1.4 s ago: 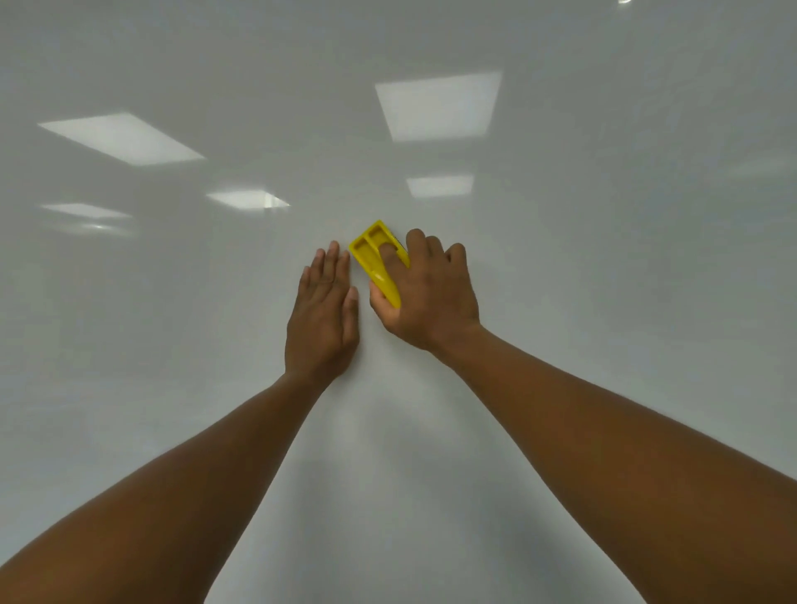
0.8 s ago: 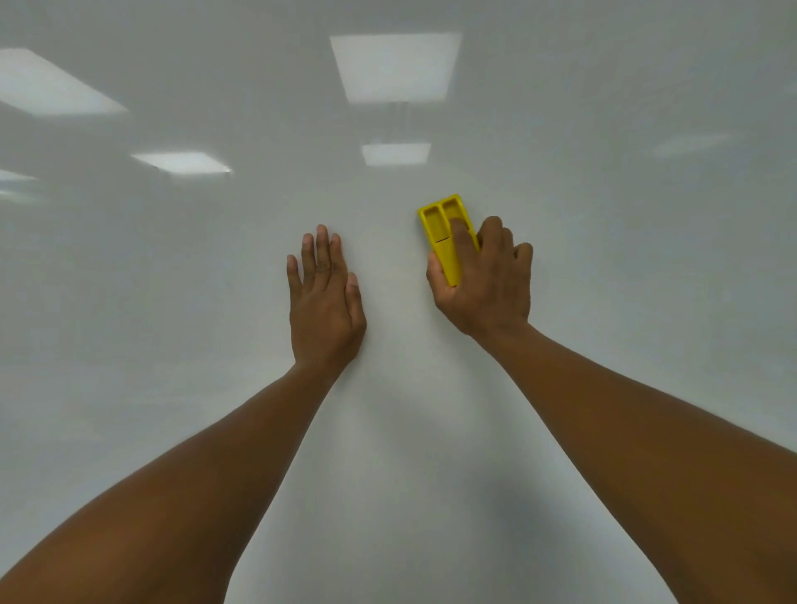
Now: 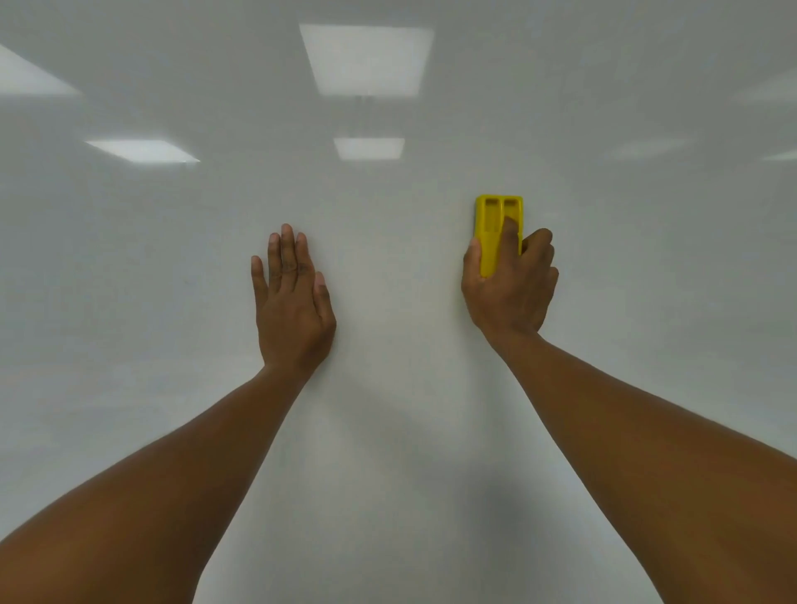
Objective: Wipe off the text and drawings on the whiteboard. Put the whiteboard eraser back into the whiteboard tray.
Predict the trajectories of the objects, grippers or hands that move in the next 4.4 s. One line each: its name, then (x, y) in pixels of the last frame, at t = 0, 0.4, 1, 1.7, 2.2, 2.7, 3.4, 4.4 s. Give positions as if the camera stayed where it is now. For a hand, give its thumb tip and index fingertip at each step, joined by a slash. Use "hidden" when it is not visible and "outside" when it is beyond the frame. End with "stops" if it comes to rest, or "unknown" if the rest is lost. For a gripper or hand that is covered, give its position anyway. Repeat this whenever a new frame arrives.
yellow whiteboard eraser: (499, 239) (457, 288) (463, 421) (475, 533) (480, 599) outside outside outside
left hand: (311, 275)/(291, 235) (349, 288)/(323, 246) (462, 409)/(451, 376) (481, 561)/(468, 501) outside/(464, 563) outside outside outside
right hand: (479, 244)/(513, 229) (449, 309)/(454, 267) (465, 448)/(455, 413) (482, 559)/(459, 516) outside/(469, 562) outside outside outside

